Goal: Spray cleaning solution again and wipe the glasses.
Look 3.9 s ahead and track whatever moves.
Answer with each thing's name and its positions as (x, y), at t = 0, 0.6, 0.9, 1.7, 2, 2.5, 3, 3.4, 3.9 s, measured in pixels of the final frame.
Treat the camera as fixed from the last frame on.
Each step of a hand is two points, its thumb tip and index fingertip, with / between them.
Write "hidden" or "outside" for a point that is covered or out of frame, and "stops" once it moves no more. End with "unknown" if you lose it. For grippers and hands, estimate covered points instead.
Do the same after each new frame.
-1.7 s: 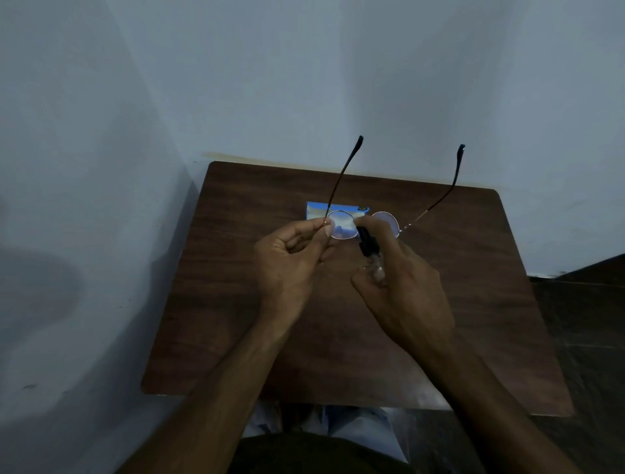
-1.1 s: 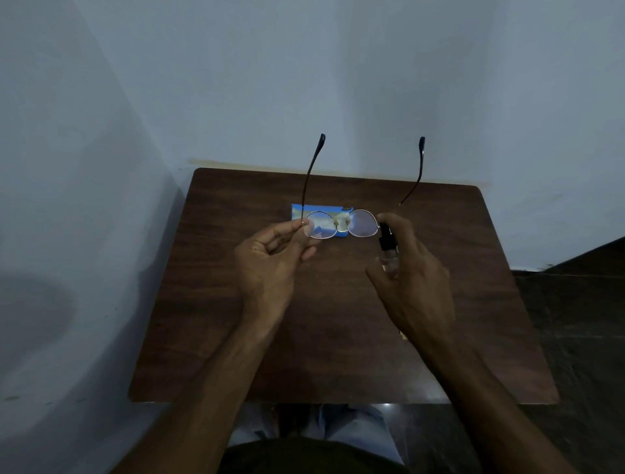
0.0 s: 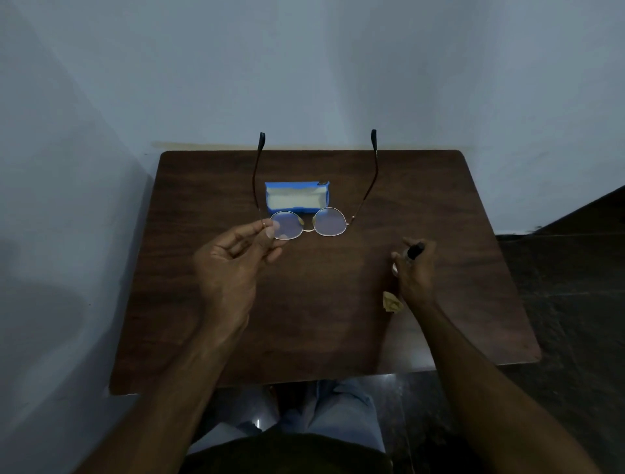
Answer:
wire-frame eyeglasses: (309, 224) (322, 227) (322, 228) (328, 218) (327, 217) (327, 218) (319, 197) (332, 199) (335, 201)
small yellow cleaning cloth: (392, 302) (392, 302) (376, 287) (312, 227) (308, 230) (310, 232) (311, 217) (307, 210) (302, 200)
left hand: (270, 232)/(269, 223) (284, 233)/(281, 224) (284, 234)/(282, 224) (293, 239)/(288, 226) (293, 236)/(287, 229) (293, 236)/(288, 225) (291, 220)/(284, 210) (296, 222)/(290, 213) (303, 225)/(295, 212)
right hand: (398, 255)/(413, 246) (393, 285)/(427, 265) (387, 308)/(384, 301) (312, 231)/(313, 232) (308, 225)/(311, 233) (304, 230)/(303, 232) (307, 216)/(308, 217) (317, 208)/(310, 204) (313, 210)/(304, 199)

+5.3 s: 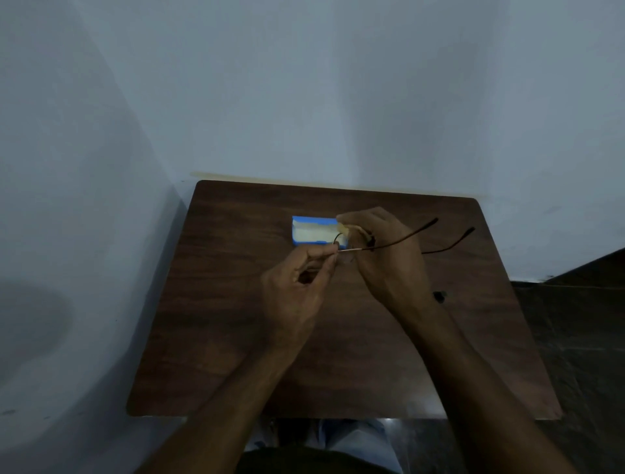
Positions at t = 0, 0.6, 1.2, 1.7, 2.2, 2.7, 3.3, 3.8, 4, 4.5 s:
wire-frame eyeglasses: (363, 246) (358, 246) (351, 235) (352, 233) (354, 246) (357, 242) (362, 249) (370, 251) (366, 250) (341, 230)
small yellow cleaning cloth: (352, 231) (343, 249) (337, 249) (324, 230) (343, 228) (337, 238) (345, 255) (352, 247) (350, 258) (384, 250)
left hand: (332, 258)/(327, 243) (328, 254)/(326, 248) (321, 251)/(321, 244) (321, 256)/(316, 240) (326, 261)/(319, 245) (329, 254)/(327, 245) (331, 251)/(330, 246) (336, 262)/(336, 255) (331, 253)/(329, 248) (301, 232)/(300, 227)
right hand: (353, 233)/(342, 220) (342, 250)/(343, 248) (339, 260)/(342, 250) (333, 234)/(331, 226) (345, 226)/(340, 225) (338, 245)/(339, 240) (347, 268)/(347, 251) (354, 259)/(359, 252) (354, 262)/(359, 263) (382, 247)/(391, 228)

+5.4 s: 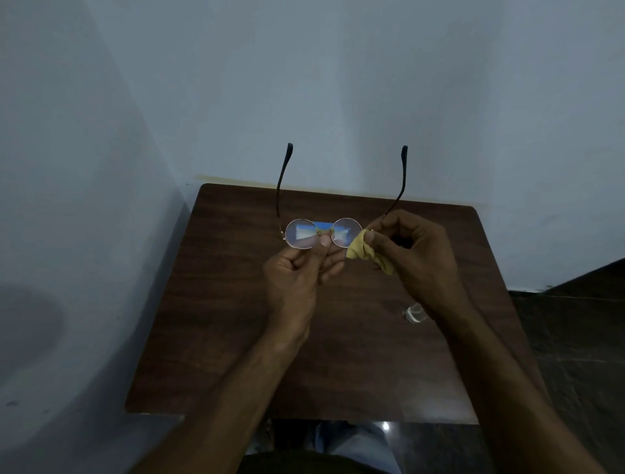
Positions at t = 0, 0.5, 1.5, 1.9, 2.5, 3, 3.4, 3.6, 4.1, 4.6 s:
wire-frame eyeglasses: (323, 233) (334, 243) (339, 240) (337, 243) (330, 241) (332, 238) (326, 239) (324, 238) (317, 222) (316, 231)
small yellow cleaning cloth: (364, 250) (346, 238) (346, 232) (348, 240) (346, 238) (343, 223) (332, 228) (330, 224) (338, 225) (343, 228)
left hand: (323, 243)/(328, 237) (333, 254)/(337, 251) (338, 252)/(338, 249) (337, 251)/(337, 249) (332, 250)/(338, 248) (332, 246)/(333, 241) (324, 247)/(320, 241) (324, 246)/(318, 239) (318, 231)/(323, 230) (321, 238)/(327, 237)
right hand: (369, 235)/(369, 235) (358, 249)/(359, 250) (353, 247)/(345, 226) (354, 250)/(358, 243) (353, 259)/(354, 254) (352, 236)/(348, 228) (334, 234)/(333, 220) (339, 237)/(333, 224) (345, 235)/(346, 232) (352, 234)/(350, 233)

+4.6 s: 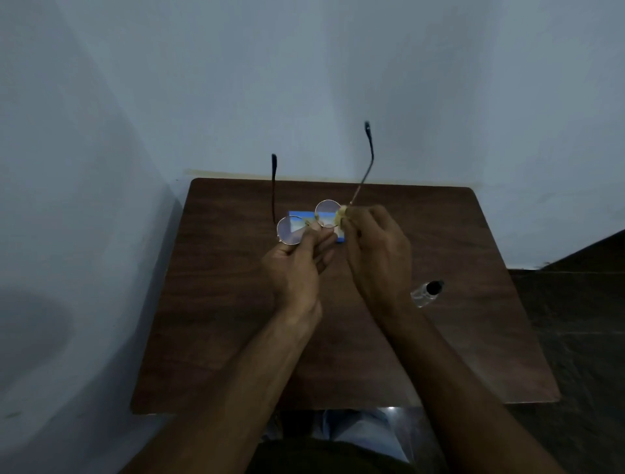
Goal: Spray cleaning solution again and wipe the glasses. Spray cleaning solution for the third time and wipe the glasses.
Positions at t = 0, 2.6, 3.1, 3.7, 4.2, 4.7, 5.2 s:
wire-frame eyeglasses: (311, 222) hidden (347, 238) (336, 235) (330, 233) (317, 245) (335, 260)
small yellow cleaning cloth: (340, 218) hidden (369, 226) (353, 233) (344, 233) (376, 290) (385, 307)

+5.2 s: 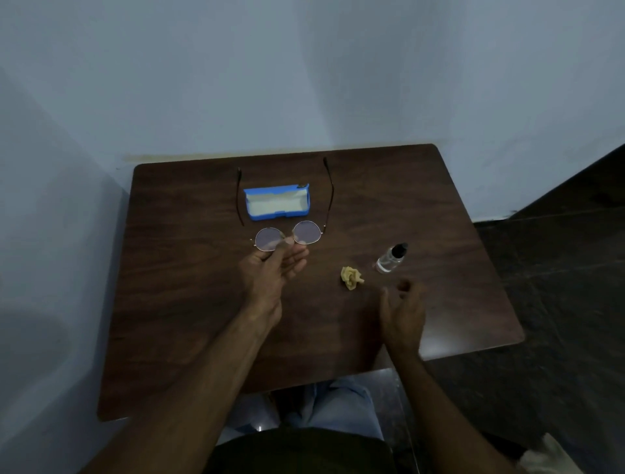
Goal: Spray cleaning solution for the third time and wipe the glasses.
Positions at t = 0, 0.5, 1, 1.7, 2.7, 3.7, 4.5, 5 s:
wire-frame eyeglasses: (288, 236) (296, 228) (286, 193) (275, 174) (258, 177) (249, 176) (253, 188) (276, 192)
clear spray bottle with black nozzle: (391, 258) (391, 257) (435, 202) (410, 148) (376, 61) (293, 200) (298, 150) (387, 213)
left hand: (292, 243)/(298, 241) (299, 235)/(306, 236) (288, 198)/(298, 199) (278, 180)/(290, 178) (262, 184)/(269, 182) (254, 187)/(266, 203) (259, 197)/(269, 199) (278, 197)/(286, 200)
right hand: (383, 291)/(398, 282) (378, 258)/(388, 249) (391, 192)/(363, 198) (343, 178)/(342, 135) (335, 58)/(336, 14) (257, 170)/(249, 158) (279, 110)/(269, 84) (382, 204)/(382, 195)

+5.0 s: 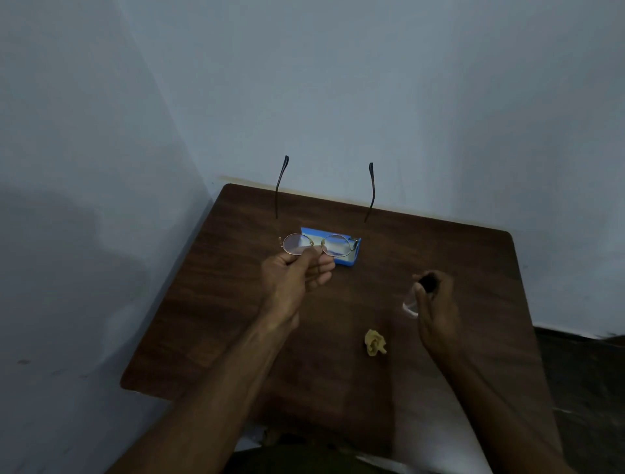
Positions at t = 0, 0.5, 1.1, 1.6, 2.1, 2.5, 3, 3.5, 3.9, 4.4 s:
wire-frame eyeglasses: (318, 244) (345, 268) (358, 283) (354, 282) (361, 280) (355, 279) (333, 257) (326, 245) (334, 253) (338, 250)
clear spray bottle with black nozzle: (418, 296) (423, 309) (417, 310) (417, 310) (417, 310) (417, 310) (417, 310) (417, 310) (417, 310) hidden
small yellow cleaning cloth: (375, 342) (375, 342) (371, 342) (402, 288) (400, 280) (420, 234) (391, 198) (358, 247) (387, 197) (382, 218)
left hand: (318, 249)/(325, 253) (346, 273)/(353, 276) (359, 288)/(365, 291) (354, 287)/(361, 288) (362, 287)/(367, 286) (354, 285)/(360, 284) (330, 262)/(337, 263) (325, 250)/(333, 252) (331, 259)/(338, 262) (337, 256)/(344, 257)
right hand: (422, 283)/(424, 274) (415, 311)/(437, 294) (370, 351)/(368, 339) (402, 297)/(403, 286) (394, 284)/(416, 268) (417, 229)/(458, 209) (391, 189)/(427, 174) (357, 247)/(387, 227) (387, 187)/(442, 162) (380, 214)/(424, 189)

